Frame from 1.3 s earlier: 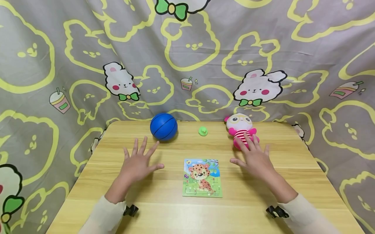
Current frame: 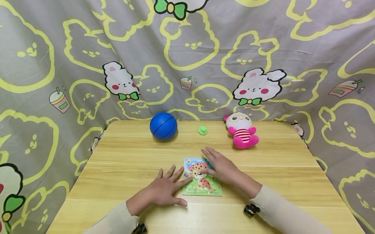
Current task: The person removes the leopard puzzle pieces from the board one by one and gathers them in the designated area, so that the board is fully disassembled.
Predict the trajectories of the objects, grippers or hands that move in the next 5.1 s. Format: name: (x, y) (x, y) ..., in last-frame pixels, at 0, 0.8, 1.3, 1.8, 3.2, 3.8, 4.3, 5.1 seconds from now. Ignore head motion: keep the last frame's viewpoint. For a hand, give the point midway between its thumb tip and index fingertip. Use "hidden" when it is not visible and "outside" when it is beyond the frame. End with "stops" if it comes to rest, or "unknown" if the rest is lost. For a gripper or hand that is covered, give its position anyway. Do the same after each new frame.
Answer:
right hand: (202, 161) (190, 167) (188, 167) (188, 167) (192, 164) (191, 162) (191, 162) (191, 158)

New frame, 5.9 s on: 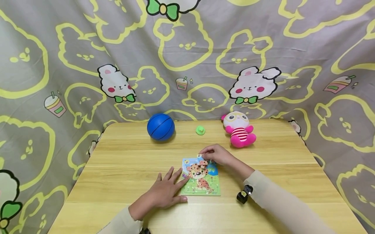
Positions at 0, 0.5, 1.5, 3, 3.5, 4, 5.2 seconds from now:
puzzle piece with sun and leopard ear: (202, 161) (215, 161) (227, 161) stops
right hand: (201, 157) (215, 156) (229, 158) (225, 158) (212, 159) (198, 164) (193, 171)

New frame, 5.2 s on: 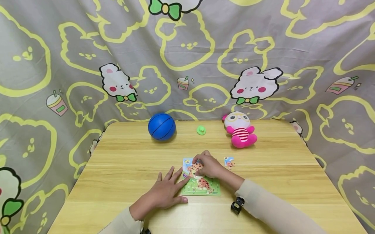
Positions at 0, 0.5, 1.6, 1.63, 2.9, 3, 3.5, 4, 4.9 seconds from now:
puzzle piece with leopard forehead: (199, 164) (199, 164) (199, 165) (199, 165) (208, 163) (211, 162) (229, 160) (242, 161) (244, 161)
right hand: (194, 171) (197, 165) (198, 162) (198, 162) (209, 158) (212, 158) (230, 156) (243, 156) (244, 157)

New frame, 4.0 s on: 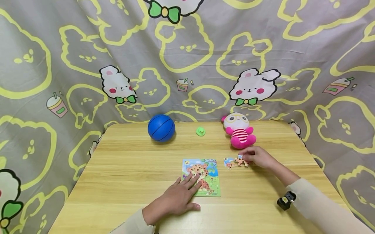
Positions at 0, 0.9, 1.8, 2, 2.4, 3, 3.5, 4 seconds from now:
right hand: (242, 157) (243, 158) (243, 159) (243, 158) (241, 158) (226, 162) (211, 167) (206, 171)

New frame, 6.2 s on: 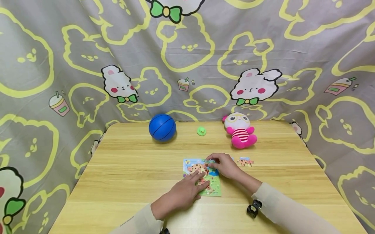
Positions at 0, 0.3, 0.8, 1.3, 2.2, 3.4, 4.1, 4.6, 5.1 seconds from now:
blue puzzle piece with leaves: (212, 164) (212, 165) (218, 164) (231, 164) (259, 162) (262, 162) stops
right hand: (207, 164) (208, 163) (215, 160) (229, 160) (258, 158) (261, 158) (260, 156) (258, 155) (247, 157)

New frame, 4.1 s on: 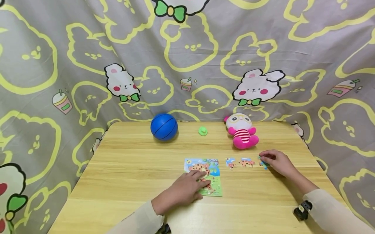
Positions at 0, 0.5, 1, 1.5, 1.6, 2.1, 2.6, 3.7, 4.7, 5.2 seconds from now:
puzzle piece with purple snail: hidden (190, 176) (190, 176) (190, 176) (190, 176) (190, 176) (190, 176) (191, 175) (192, 174) (203, 173)
left hand: (208, 191) (196, 194) (190, 199) unknown
right hand: (262, 157) (260, 156) (248, 158) (224, 162) (218, 163) (197, 171) (193, 174) (193, 174) (195, 171) (207, 171)

